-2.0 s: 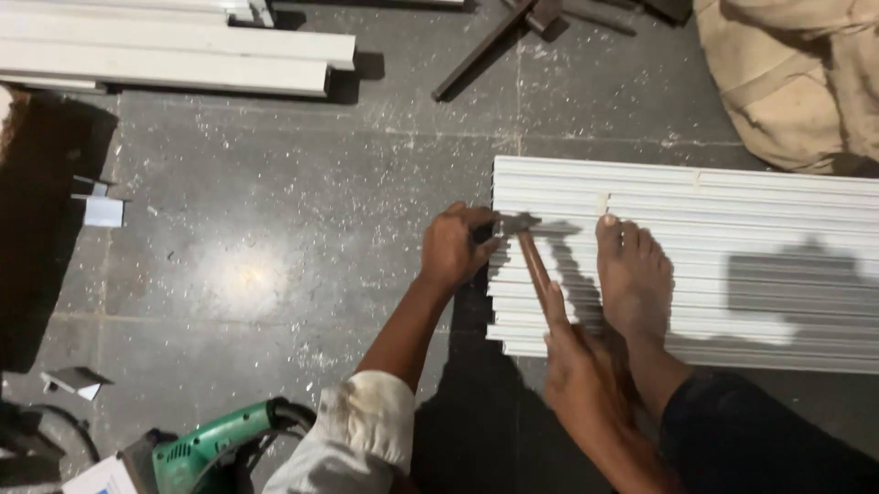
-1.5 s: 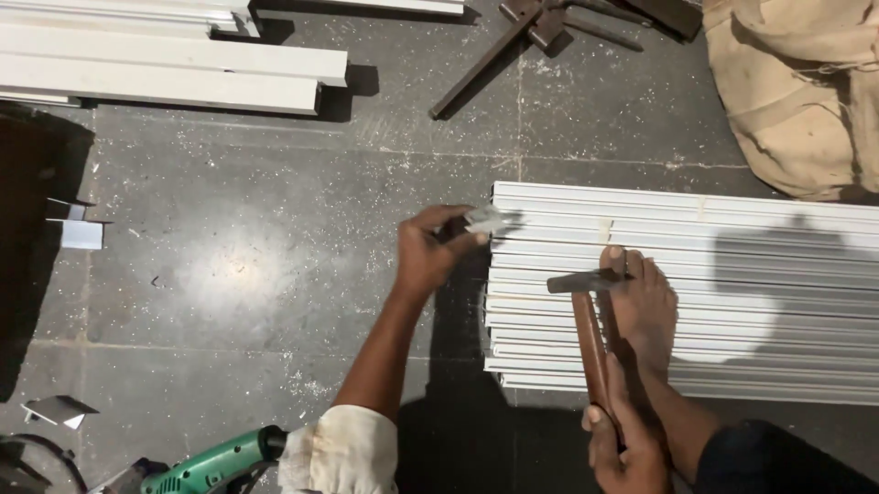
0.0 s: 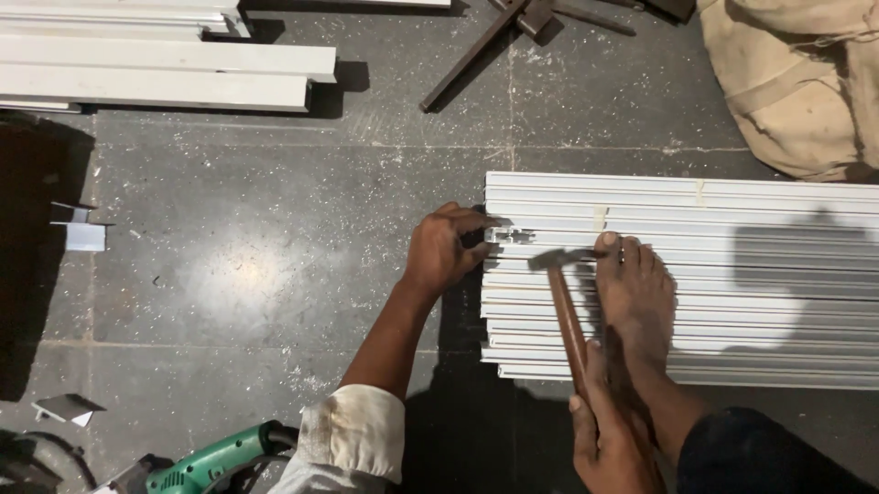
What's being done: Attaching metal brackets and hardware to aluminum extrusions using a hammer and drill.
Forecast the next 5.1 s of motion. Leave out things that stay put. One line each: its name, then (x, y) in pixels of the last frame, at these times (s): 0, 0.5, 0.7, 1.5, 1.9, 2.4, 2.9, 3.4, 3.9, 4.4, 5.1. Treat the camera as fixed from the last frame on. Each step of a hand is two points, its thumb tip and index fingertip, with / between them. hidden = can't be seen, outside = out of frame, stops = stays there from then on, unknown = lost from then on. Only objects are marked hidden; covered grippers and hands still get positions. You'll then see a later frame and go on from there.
hammer with wooden handle: (566, 316) (551, 282) (558, 277) (572, 295) (567, 302) (563, 298) (569, 271) (526, 263) (567, 294) (562, 301) (555, 276)
small metal bracket: (500, 236) (501, 233) (500, 232) (499, 218) (494, 221) (495, 222) (499, 220) (493, 220) (499, 207) stops
left hand: (491, 249)/(497, 222) (489, 247)/(493, 222) (491, 250)/(494, 224) (487, 230)/(485, 204) (486, 234)/(490, 208) (488, 236)/(492, 209) (491, 235)/(494, 209) (492, 235)/(495, 208) (492, 221)/(491, 191) (490, 226)/(492, 199) (491, 226)/(493, 201)
right hand: (574, 396)/(593, 339) (559, 372)/(577, 315) (557, 369)/(576, 313) (573, 371)/(594, 321) (571, 377)/(589, 330) (564, 375)/(582, 327) (560, 353)/(583, 301) (539, 343)/(559, 291) (563, 365)/(587, 318) (561, 374)/(583, 327) (553, 357)/(572, 313)

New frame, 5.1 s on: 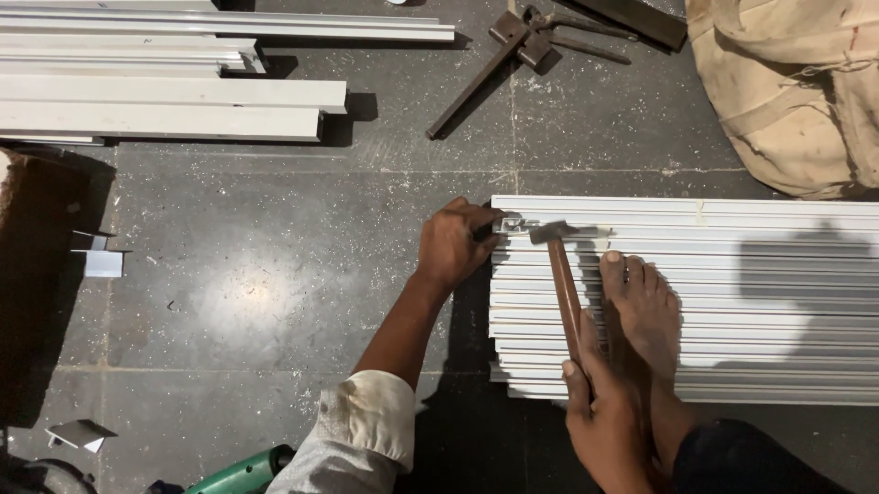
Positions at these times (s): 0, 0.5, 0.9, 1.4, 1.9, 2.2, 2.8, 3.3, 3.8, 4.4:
hammer with wooden handle: (564, 288) (561, 268) (576, 289) (575, 318) (572, 324) (576, 313) (569, 296) (566, 264) (535, 278) (557, 300)
small metal bracket: (508, 224) (509, 225) (493, 199) (504, 218) (505, 220) (506, 221) (505, 217) (507, 218) (504, 229) (509, 207)
left hand: (499, 240)/(500, 216) (497, 242)/(496, 219) (495, 226)/(490, 198) (494, 233)/(500, 213) (497, 237)/(499, 212) (497, 236)/(501, 213) (496, 232)/(497, 211) (495, 234)/(497, 211) (497, 236)/(499, 217) (498, 220)/(501, 199)
right hand: (566, 368)/(583, 324) (551, 342)/(569, 288) (569, 368)/(592, 319) (577, 387)/(597, 337) (577, 394)/(596, 345) (577, 394)/(599, 343) (569, 377)/(591, 328) (553, 343)/(578, 294) (547, 352)/(564, 299) (554, 378)/(579, 329)

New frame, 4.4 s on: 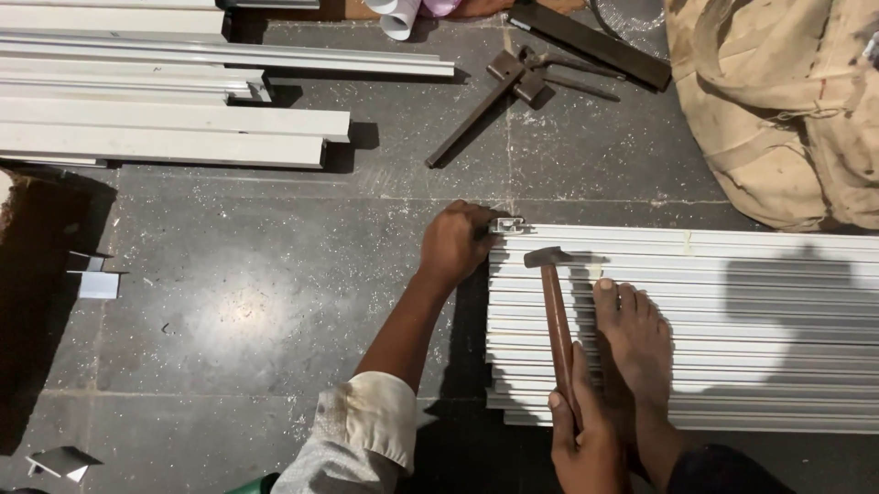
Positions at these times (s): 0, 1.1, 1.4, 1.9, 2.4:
hammer with wooden handle: (556, 316) (552, 291) (558, 279) (511, 290) hidden
small metal bracket: (508, 225) (509, 229) (508, 231) (498, 229) (383, 204)
left hand: (498, 238)/(501, 217) (495, 241)/(484, 235) (494, 244)/(482, 234) (490, 242)/(486, 227) (389, 221)/(375, 202)
right hand: (555, 392)/(578, 344) (549, 377)/(573, 326) (548, 362)/(573, 311) (533, 360)/(548, 303) (602, 309)/(598, 314)

